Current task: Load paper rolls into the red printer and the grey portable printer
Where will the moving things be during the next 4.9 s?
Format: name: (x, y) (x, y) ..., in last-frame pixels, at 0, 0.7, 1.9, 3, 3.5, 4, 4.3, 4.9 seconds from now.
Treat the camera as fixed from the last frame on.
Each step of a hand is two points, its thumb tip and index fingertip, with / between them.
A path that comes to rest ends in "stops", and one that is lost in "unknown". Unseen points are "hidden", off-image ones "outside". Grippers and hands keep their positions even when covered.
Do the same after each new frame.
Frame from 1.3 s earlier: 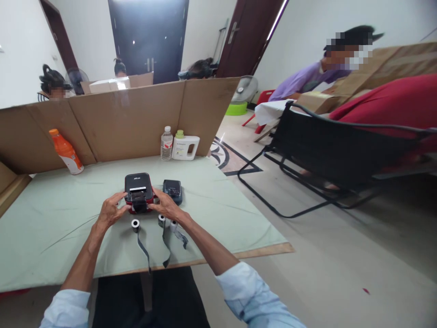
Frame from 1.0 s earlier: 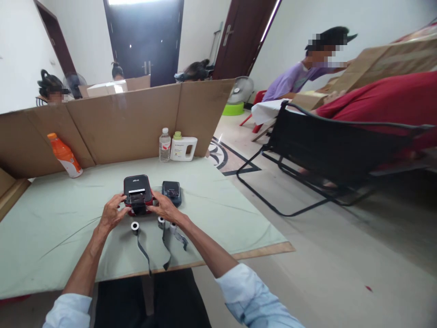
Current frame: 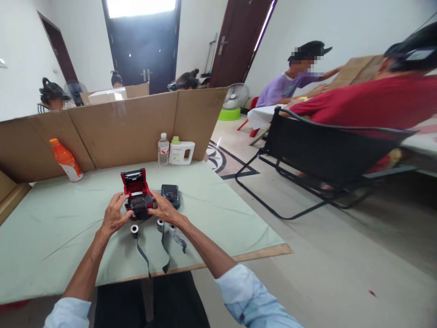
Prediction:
paper roll with long dark tail: (135, 231) (135, 231) (135, 231) (135, 231) (136, 229) (137, 228) (128, 226) (134, 196)
paper roll with short tail: (172, 231) (172, 231) (172, 231) (169, 225) (153, 226) stops
paper roll with wide dark tail: (138, 200) (134, 186) (155, 216) (179, 223) (160, 223) stops
left hand: (128, 211)/(130, 197) (134, 195)/(134, 190) (153, 216)/(161, 217) (171, 229)/(172, 223) (155, 229)/(158, 225) (135, 234)/(141, 225) (127, 230)/(133, 226) (128, 197)/(132, 191)
right hand: (147, 210)/(144, 192) (139, 183)/(134, 186) (187, 231)/(186, 235) (178, 228)/(174, 220) (157, 228)/(156, 226) (163, 229)/(160, 224) (164, 218)/(161, 208) (134, 211)/(136, 208)

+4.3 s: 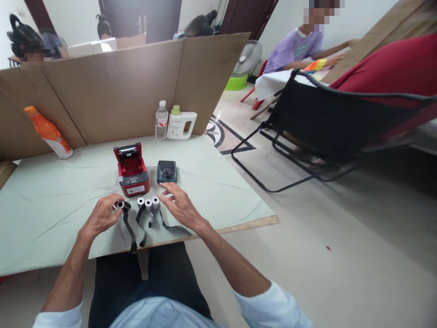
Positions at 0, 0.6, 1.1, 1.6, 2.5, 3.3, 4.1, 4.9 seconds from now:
red and black printer: (132, 173) (132, 173) (132, 173) (132, 173) (129, 173) (130, 174) (129, 174) (118, 183)
paper roll with long dark tail: (120, 205) (126, 174) (131, 171) (131, 177) hidden hidden hidden hidden
left hand: (119, 209)/(126, 204) (119, 175)/(123, 168) (123, 172)/(128, 167) (116, 169)/(123, 165) (122, 187)/(121, 171) (124, 189)/(120, 173) (125, 189)/(121, 172) (116, 199)/(110, 181)
right hand: (158, 196)/(155, 186) (126, 190)/(128, 187) (134, 182)/(134, 172) (131, 187)/(130, 181) (136, 193)/(130, 185) (141, 188)/(137, 169) (140, 188)/(137, 165) (132, 195)/(125, 173)

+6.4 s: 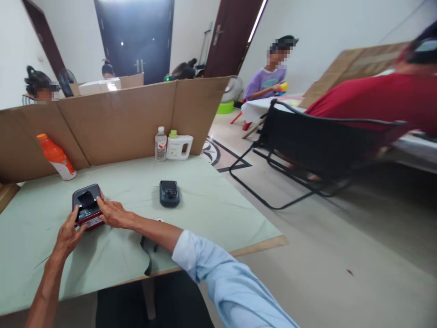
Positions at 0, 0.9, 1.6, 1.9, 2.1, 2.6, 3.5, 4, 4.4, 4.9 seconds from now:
grey portable printer: (169, 193) (168, 192) (137, 199) (138, 200) (138, 199) (137, 199) (138, 199) (137, 197) (136, 195) (137, 199)
left hand: (87, 221)/(79, 205) (163, 204)/(165, 193) (124, 208)/(119, 198) (124, 203)/(123, 192) (126, 201)/(127, 191) (136, 202)/(137, 195) (137, 193)/(135, 196) (136, 192)/(136, 194) (134, 192)/(135, 192) (133, 198)/(134, 195)
right hand: (99, 218)/(96, 198) (171, 189)/(170, 190) (147, 196)/(142, 197) (147, 199)/(142, 194) (147, 201)/(142, 193) (144, 204)/(142, 192) (144, 203)/(142, 191) (144, 202)/(142, 190) (142, 200)/(141, 187) (141, 200)/(137, 190)

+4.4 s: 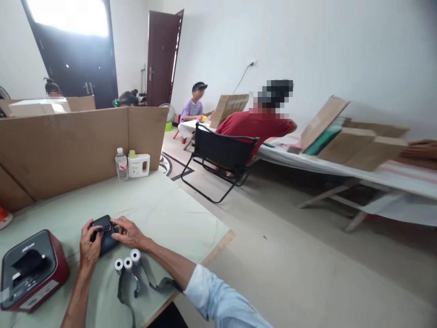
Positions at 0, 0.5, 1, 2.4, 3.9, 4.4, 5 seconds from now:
left hand: (100, 230)/(101, 229) (100, 239)/(100, 235) (103, 245)/(100, 234) (93, 243)/(94, 240) stops
right hand: (111, 238)/(108, 222) (110, 238)/(104, 227) (108, 232)/(104, 232) (113, 242)/(108, 228) (110, 250)/(109, 226) stops

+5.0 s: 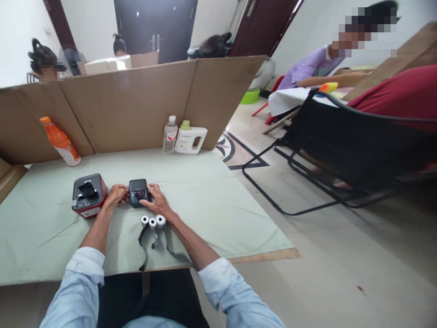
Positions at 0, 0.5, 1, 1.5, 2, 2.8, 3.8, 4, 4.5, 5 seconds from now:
thin black paper roll: hidden hidden hidden hidden (138, 187) (138, 187) (143, 181) (156, 187) (170, 215) (175, 217)
left hand: (129, 191)/(129, 191) (130, 189)/(128, 183) (131, 181)/(131, 180) (134, 189)/(134, 179) (131, 177)/(130, 176) (130, 193)/(135, 183) (138, 186)/(139, 179) (137, 188)/(138, 180) (137, 184)/(138, 178) (136, 190)/(138, 181)
right hand: (141, 201)/(143, 184) (140, 199)/(142, 182) (140, 195)/(139, 185) (142, 195)/(139, 187) (144, 196)/(139, 186) (146, 185)/(140, 177) (147, 176)/(147, 178) (162, 180)/(162, 182) (179, 227)/(177, 226) (181, 241)/(178, 241)

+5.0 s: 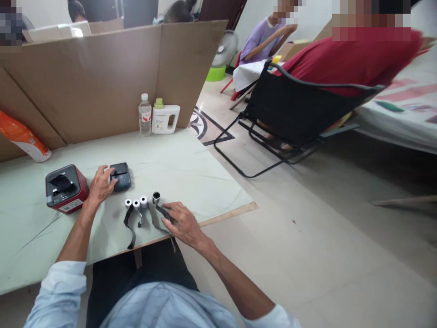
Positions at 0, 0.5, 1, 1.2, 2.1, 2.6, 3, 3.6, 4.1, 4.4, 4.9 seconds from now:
paper roll with short tail: (136, 205) (136, 205) (132, 192) (134, 189) (127, 176) (120, 171) (118, 172) stops
left hand: (116, 179)/(117, 170) (133, 208)/(141, 203) (133, 197)/(132, 192) (136, 194)/(135, 190) (111, 168)/(111, 171) (115, 172)/(115, 167) (115, 173)/(118, 168) (113, 175)/(120, 172) (104, 165)/(109, 155) (106, 177)/(115, 167) (114, 177)/(117, 178)
right hand: (164, 218)/(161, 219) (162, 213)/(159, 207) (143, 205)/(139, 190) (137, 196)/(135, 192) (126, 174)/(133, 182) (121, 170)/(115, 170) (123, 171)/(115, 170) (119, 176)/(118, 177) (121, 179)/(122, 182) (121, 179)/(121, 180) (119, 179)/(121, 178)

